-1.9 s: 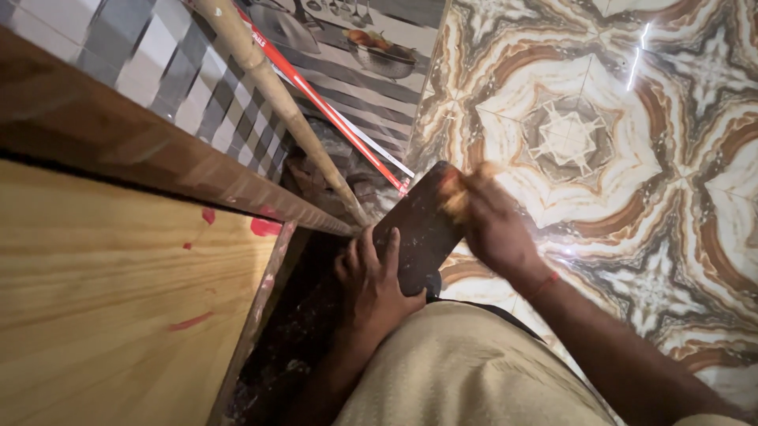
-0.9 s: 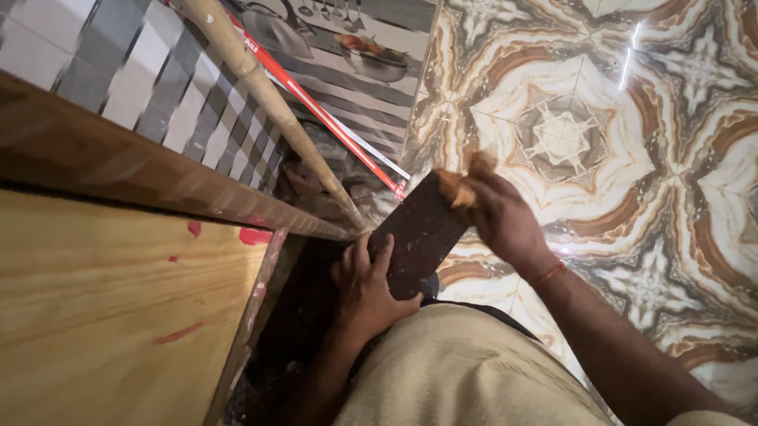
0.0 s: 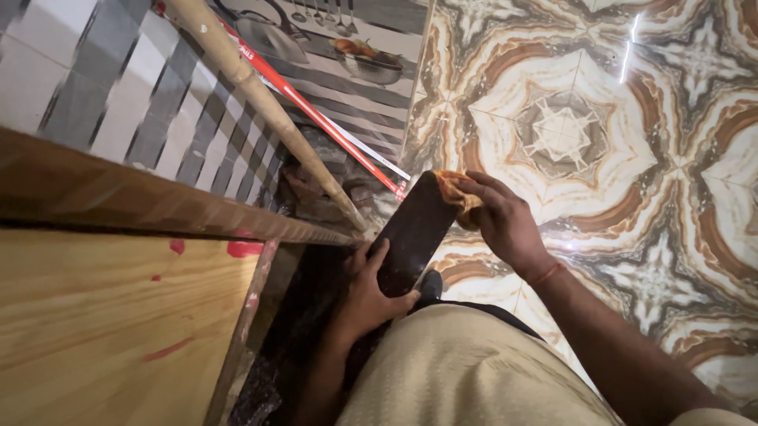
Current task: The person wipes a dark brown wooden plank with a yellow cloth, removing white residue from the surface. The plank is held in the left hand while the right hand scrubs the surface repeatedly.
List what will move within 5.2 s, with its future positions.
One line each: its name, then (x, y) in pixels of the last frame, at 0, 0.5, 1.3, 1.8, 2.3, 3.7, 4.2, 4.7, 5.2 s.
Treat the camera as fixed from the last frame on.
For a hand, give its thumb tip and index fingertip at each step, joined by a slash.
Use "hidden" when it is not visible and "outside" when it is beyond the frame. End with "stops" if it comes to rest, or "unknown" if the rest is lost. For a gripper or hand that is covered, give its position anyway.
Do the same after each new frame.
dark brown plank-like fan blade with gold motif: (386, 267) (390, 265) (378, 276) (380, 267) (379, 275) (405, 282) stops
yellow-orange cloth: (458, 195) (437, 193) (403, 206) (385, 239) (371, 242) (413, 222) (443, 189) (435, 176) (418, 215)
left hand: (414, 299)/(383, 243) (408, 288)/(385, 242) (392, 272)/(397, 247) (379, 266)/(399, 244) (355, 257)/(366, 244) (381, 236)/(379, 226) (388, 235)/(386, 230) (386, 233)/(386, 232) (383, 232)/(381, 239)
right hand: (478, 205)/(460, 184) (454, 213)/(426, 190) (424, 228)/(391, 210) (407, 268)/(384, 246) (391, 244)/(387, 225) (420, 260)/(404, 244) (440, 214)/(427, 200) (445, 204)/(433, 188) (428, 248)/(409, 237)

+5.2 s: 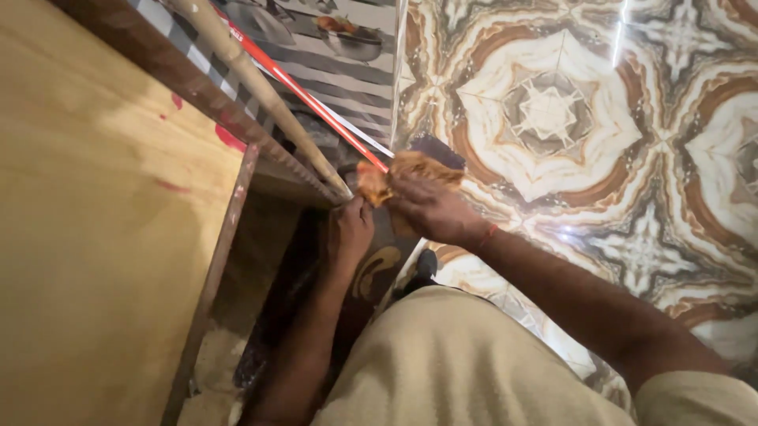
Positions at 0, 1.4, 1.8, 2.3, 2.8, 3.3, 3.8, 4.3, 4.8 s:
dark brown plank-like fan blade with gold motif: (385, 254) (384, 248) (384, 251) (393, 234) (394, 235) (382, 247) (380, 247) (378, 247) (374, 245)
yellow-orange cloth: (403, 180) (425, 161) (467, 153) (505, 155) (511, 159) (458, 167) (427, 156) (416, 150) (437, 140)
left hand: (367, 198)/(365, 207) (364, 190)/(364, 188) (370, 198)/(368, 202) (414, 269)/(381, 201) (398, 297)/(370, 227) (396, 297)/(361, 234) (400, 298)/(361, 237) (402, 299)/(355, 238) (397, 292)/(346, 232)
right hand: (411, 214)/(393, 201) (421, 198)/(410, 180) (462, 152)/(466, 134) (499, 145)/(502, 129) (509, 147)/(510, 133) (486, 141)/(457, 125) (419, 179)/(407, 160) (416, 171)/(405, 153) (430, 160)/(425, 143)

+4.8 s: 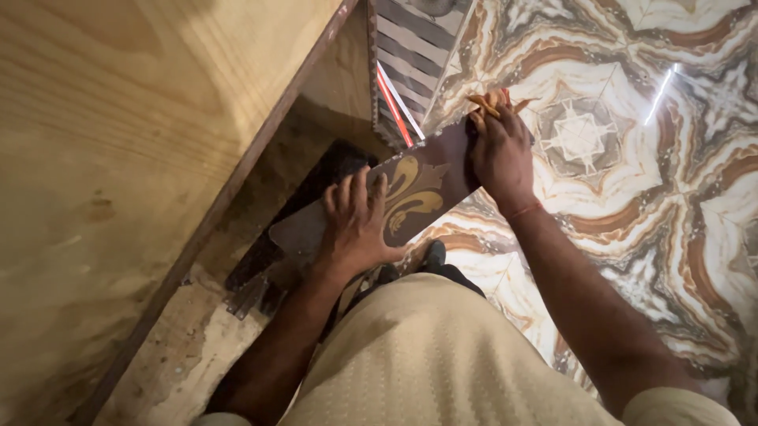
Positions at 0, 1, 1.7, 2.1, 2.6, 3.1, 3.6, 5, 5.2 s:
dark brown plank-like fan blade with gold motif: (402, 195) (404, 181) (405, 182) (401, 187) (401, 191) (400, 188) (400, 181) (404, 180) (407, 181)
yellow-orange cloth: (494, 110) (408, 178) (405, 155) (480, 111) (505, 106) (479, 109) (407, 192) (440, 152) (526, 111)
left hand: (409, 249)/(379, 173) (401, 248)/(378, 164) (411, 248)/(378, 166) (410, 247)/(379, 167) (403, 244)/(376, 163) (410, 239)/(375, 161) (404, 238)/(375, 160) (404, 240)/(382, 159) (411, 240)/(391, 158)
right hand: (481, 128)/(480, 111) (408, 222)/(397, 204) (408, 184)/(394, 166) (468, 138)/(464, 116) (493, 129)/(486, 114) (468, 128)/(455, 119) (413, 222)/(390, 212) (454, 167)/(437, 165) (519, 131)/(519, 119)

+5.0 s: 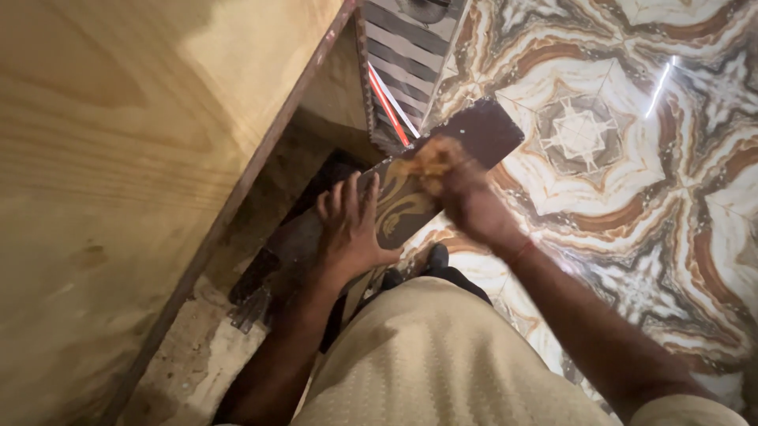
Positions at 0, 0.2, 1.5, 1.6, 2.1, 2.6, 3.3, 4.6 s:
dark brown plank-like fan blade with gold motif: (397, 193) (399, 194) (493, 134) (488, 130) (491, 113) (490, 104) (490, 102) (490, 88)
yellow-orange cloth: (431, 163) (516, 120) (491, 145) (489, 144) (484, 132) (483, 108) (485, 94) (437, 131)
left hand: (399, 252)/(373, 173) (406, 252)/(382, 172) (404, 163)/(380, 163) (400, 153)/(378, 170) (405, 142)/(395, 160) (408, 134)/(399, 155) (395, 129)/(399, 144) (378, 122)/(391, 135)
right hand: (446, 178)/(429, 176) (510, 139)/(510, 128) (494, 165)/(494, 161) (493, 164)/(492, 156) (504, 140)/(484, 121) (479, 147)/(466, 117) (470, 123)/(471, 104) (450, 144)/(442, 131)

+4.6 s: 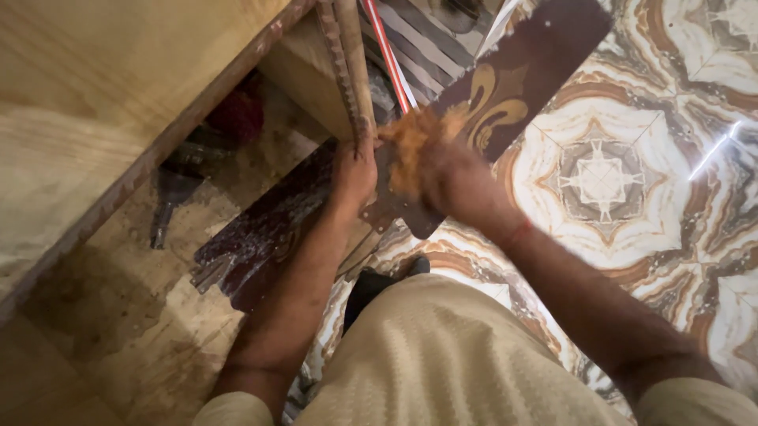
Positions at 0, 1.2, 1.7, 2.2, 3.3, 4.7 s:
dark brown plank-like fan blade with gold motif: (486, 114) (481, 120) (487, 129) (487, 129) (481, 119) (468, 123)
yellow-orange cloth: (419, 144) (456, 134) (422, 161) (470, 136) (417, 146) (471, 107)
left hand: (364, 122)/(378, 139) (380, 128)/(381, 146) (385, 120)/(380, 151) (381, 123)/(381, 144) (371, 111)/(370, 133) (372, 107)/(371, 144)
right hand: (429, 161)/(425, 146) (441, 159)/(441, 142) (416, 195)/(414, 172) (442, 172)/(446, 134) (426, 175)/(418, 149) (431, 134)/(436, 113)

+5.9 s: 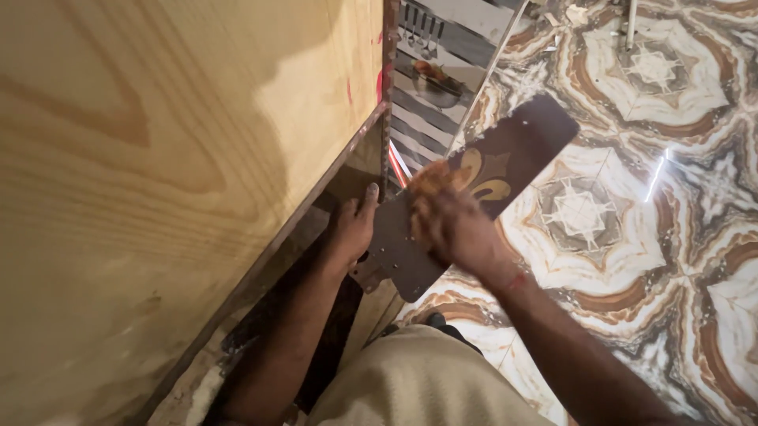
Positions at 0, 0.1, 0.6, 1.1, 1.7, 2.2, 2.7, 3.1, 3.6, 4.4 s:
yellow-orange cloth: (436, 187) (460, 180) (411, 218) (442, 189) (482, 166) (480, 170) (468, 177) (432, 188) (408, 208) (472, 184)
left hand: (373, 188)/(377, 213) (371, 188)/(376, 213) (373, 190)/(375, 220) (366, 188)/(373, 208) (365, 191)/(379, 217) (361, 192)/(379, 219) (362, 192)/(381, 222) (364, 193)/(382, 220) (376, 196)/(379, 225) (377, 202)/(388, 229)
right hand: (421, 211)/(418, 185) (426, 208)/(427, 182) (406, 242)/(401, 217) (435, 210)/(433, 196) (461, 175)/(472, 157) (461, 175)/(468, 154) (445, 195)/(449, 175) (420, 216)/(420, 190) (393, 239)/(388, 219) (449, 195)/(458, 171)

